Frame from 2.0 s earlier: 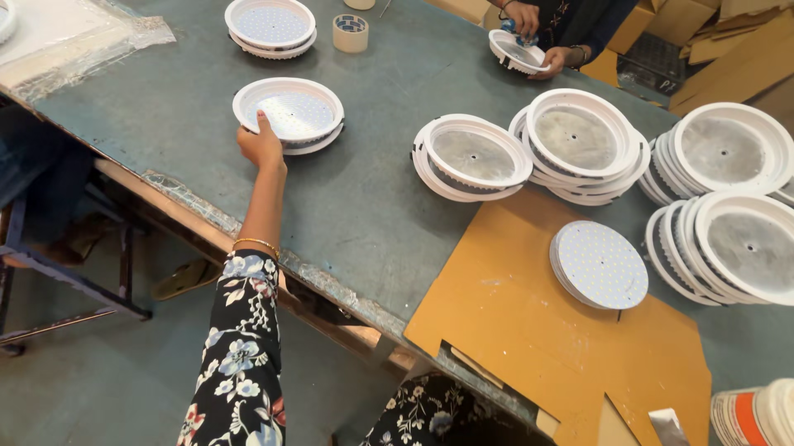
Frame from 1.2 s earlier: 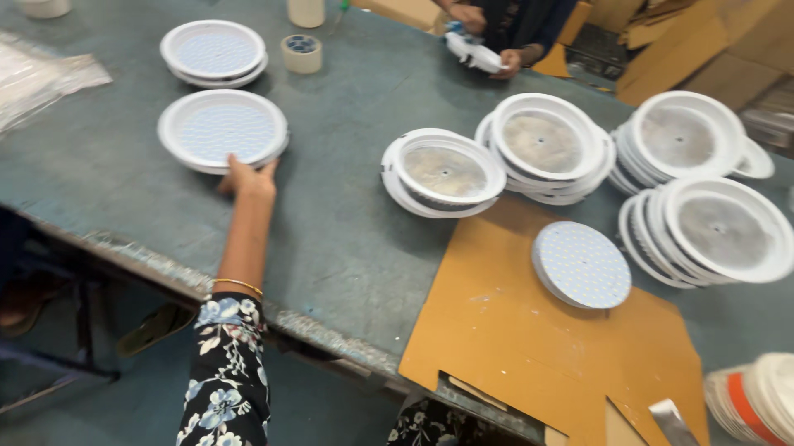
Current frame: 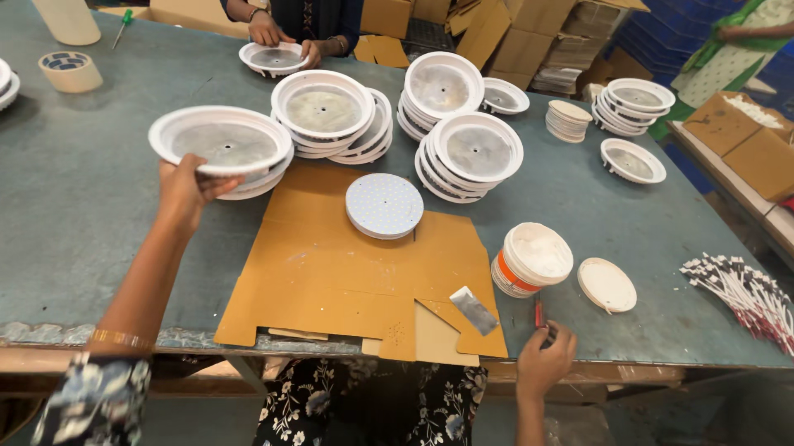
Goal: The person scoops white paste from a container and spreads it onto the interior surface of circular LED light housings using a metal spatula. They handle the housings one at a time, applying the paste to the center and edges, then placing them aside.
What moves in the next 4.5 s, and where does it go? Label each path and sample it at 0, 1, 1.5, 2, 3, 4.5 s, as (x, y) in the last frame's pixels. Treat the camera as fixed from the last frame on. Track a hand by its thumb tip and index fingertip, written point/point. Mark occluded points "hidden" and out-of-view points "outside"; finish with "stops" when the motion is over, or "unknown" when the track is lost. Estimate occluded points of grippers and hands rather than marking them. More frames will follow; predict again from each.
round white housing with metal base: (220, 140) (366, 296) stops
flat metal spatula: (474, 310) (462, 309) (532, 265) (540, 246) (520, 243) (378, 276)
left hand: (199, 157)/(204, 147) (328, 275)/(334, 262) (322, 276)/(328, 263) (320, 269)/(327, 263) (322, 268)/(329, 258) (301, 262)/(301, 253)
right hand: (546, 330)/(550, 323) (451, 306)/(476, 295) (530, 260)/(538, 253) (542, 232)/(537, 225) (516, 224)/(510, 224) (362, 279)/(346, 253)

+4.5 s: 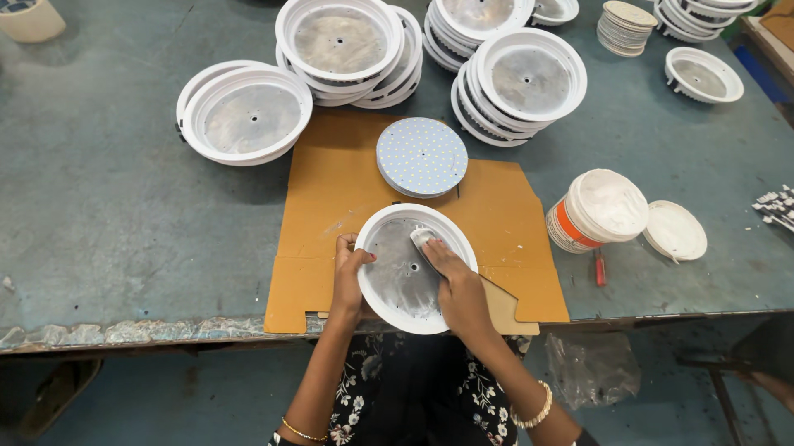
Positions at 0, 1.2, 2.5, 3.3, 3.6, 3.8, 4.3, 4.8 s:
round white housing with metal base: (416, 268) (408, 304) (427, 334) (444, 320) (441, 309) (435, 309) (431, 335) (448, 345)
flat metal spatula: (426, 242) (391, 305) (398, 332) (425, 338) (457, 339) (508, 304) (465, 276) (460, 277)
left hand: (367, 255)/(363, 242) (360, 286)/(371, 256) (374, 317)/(385, 289) (396, 298)/(404, 275) (393, 288)/(402, 268) (385, 294)/(393, 270) (397, 323)/(396, 285) (423, 329)/(420, 284)
right hand: (446, 275)/(424, 245) (397, 321)/(389, 316) (410, 346)/(398, 343) (425, 347)/(414, 339) (461, 345)/(456, 336) (504, 307)/(506, 300) (462, 274)/(465, 279) (450, 286)/(452, 274)

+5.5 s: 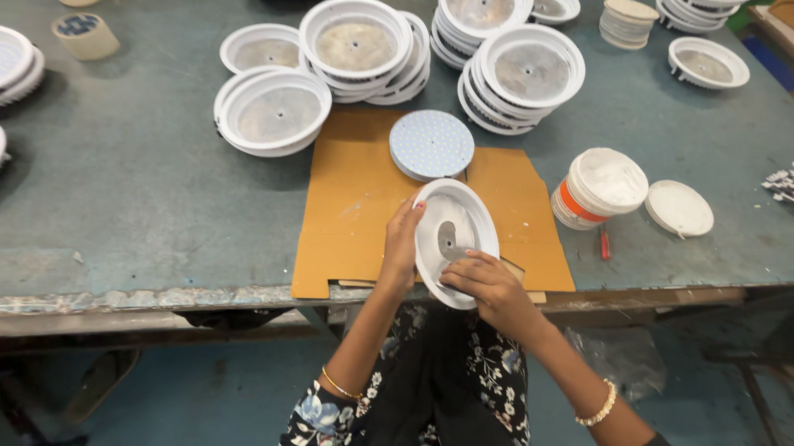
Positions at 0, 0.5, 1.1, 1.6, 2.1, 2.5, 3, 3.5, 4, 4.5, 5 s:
round white housing with metal base: (455, 243) (458, 243) (467, 247) (458, 251) (458, 253) (460, 257) stops
flat metal spatula: (457, 256) (485, 242) (474, 290) (476, 256) (475, 224) (496, 242) (454, 241) (491, 247) (490, 278) (479, 297) (495, 285)
left hand: (421, 206)/(433, 192) (431, 207)/(439, 189) (449, 237)/(444, 207) (424, 226)/(424, 203) (428, 234)/(426, 211) (429, 241)/(428, 216) (429, 237)/(436, 216) (431, 227)/(438, 211) (430, 222)/(435, 205) (428, 224)/(433, 206) (431, 228)/(434, 208)
right hand: (470, 286)/(444, 275) (498, 252)/(485, 235) (470, 294)/(471, 288) (482, 263)/(466, 246) (480, 234)/(475, 219) (489, 244)/(496, 248) (456, 251)/(448, 228) (495, 254)/(479, 237) (491, 280)/(473, 261) (479, 298)/(465, 279) (500, 294)/(485, 275)

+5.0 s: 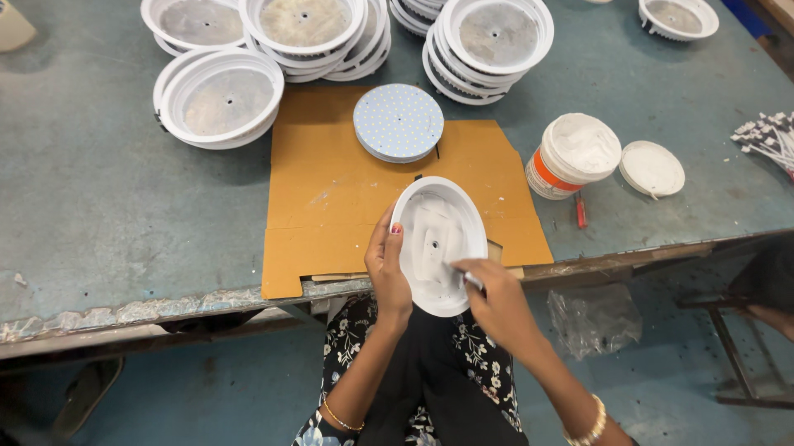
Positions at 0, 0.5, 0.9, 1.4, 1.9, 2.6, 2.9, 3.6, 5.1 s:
round white housing with metal base: (438, 245) (435, 245) (433, 252) (426, 246) (434, 254) (474, 250) stops
flat metal spatula: (468, 278) (455, 287) (432, 248) (460, 258) (423, 216) (500, 231) (502, 236) (513, 228) (593, 144)
round LED board with metal back: (398, 120) (398, 120) (398, 120) (398, 120) (398, 120) (398, 120) (407, 122) (393, 90) (413, 227)
left hand: (396, 227)/(399, 204) (397, 239)/(399, 212) (393, 242)/(394, 215) (386, 233)/(389, 209) (391, 235)/(396, 210) (402, 152)/(375, 135) (451, 146)/(404, 84) (368, 55)/(404, 48) (366, 222)/(405, 199)
right hand: (472, 286)/(457, 267) (452, 291)/(447, 279) (442, 256)/(429, 237) (463, 269)/(453, 253) (432, 226)/(414, 207) (499, 233)/(491, 224) (501, 237)/(491, 225) (514, 228)/(504, 220) (593, 146)/(600, 120)

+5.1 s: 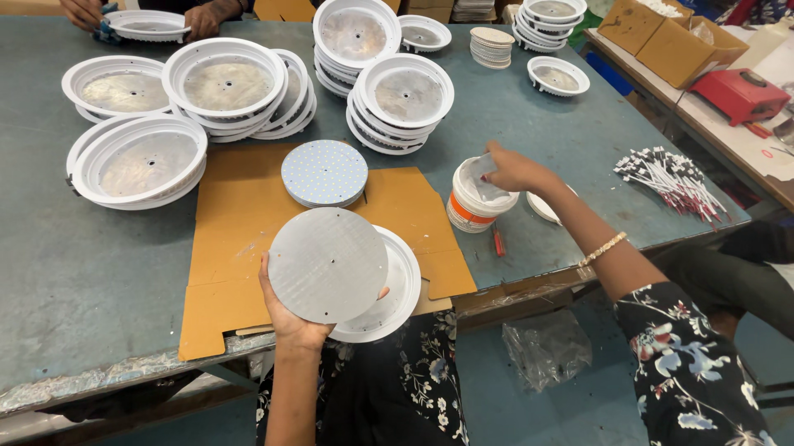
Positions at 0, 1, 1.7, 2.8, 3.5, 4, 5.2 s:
flat metal spatula: (485, 177) (487, 166) (318, 248) (389, 237) (398, 234) (392, 236) (380, 295)
round LED board with metal back: (329, 264) (329, 255) (329, 255) (344, 267) (361, 272) stops
left hand: (261, 258)/(307, 234) (265, 251)/(313, 228) (274, 258)/(314, 232) (305, 269)/(342, 252) (334, 279)/(359, 243) (331, 285)/(358, 242) (305, 254)/(349, 237)
right hand: (484, 179)/(488, 157) (488, 164)/(496, 151) (335, 266)/(317, 235) (383, 239)/(380, 232) (396, 238)/(396, 243) (386, 235)/(382, 240) (402, 300)/(378, 281)

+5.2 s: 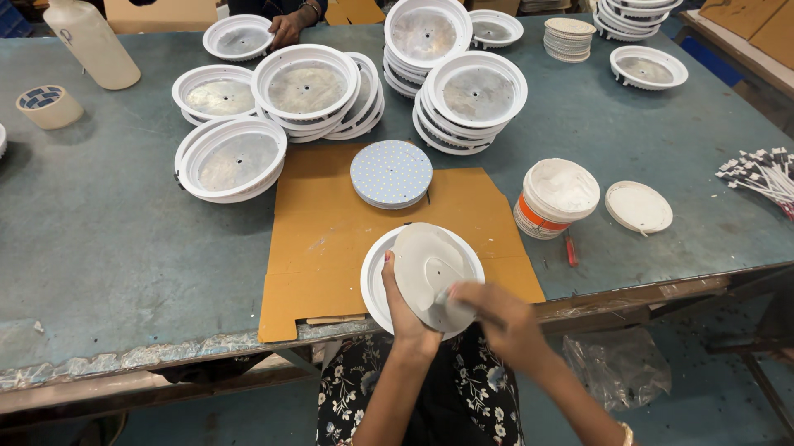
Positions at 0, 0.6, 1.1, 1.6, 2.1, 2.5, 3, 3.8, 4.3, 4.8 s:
flat metal spatula: (457, 306) (459, 300) (452, 264) (442, 253) (453, 281) (436, 298) (422, 309) (453, 284) (428, 237) (427, 339)
round LED board with metal back: (434, 276) (423, 267) (420, 272) (419, 270) (416, 272) (412, 274) (410, 284) stops
left hand: (384, 260)/(426, 244) (394, 273)/(421, 256) (382, 282)/(412, 255) (376, 277)/(408, 251) (368, 270)/(403, 245) (369, 276)/(400, 250) (352, 272)/(398, 250) (354, 275)/(393, 249) (369, 281)/(399, 255) (359, 268)/(406, 250)
right hand: (479, 313)/(457, 292) (460, 305)/(449, 287) (453, 264)/(442, 249) (441, 261)/(425, 245) (459, 288)/(439, 272) (446, 304)/(430, 286) (431, 311)/(396, 296) (455, 288)/(437, 268) (422, 240)/(421, 233) (428, 339)/(400, 320)

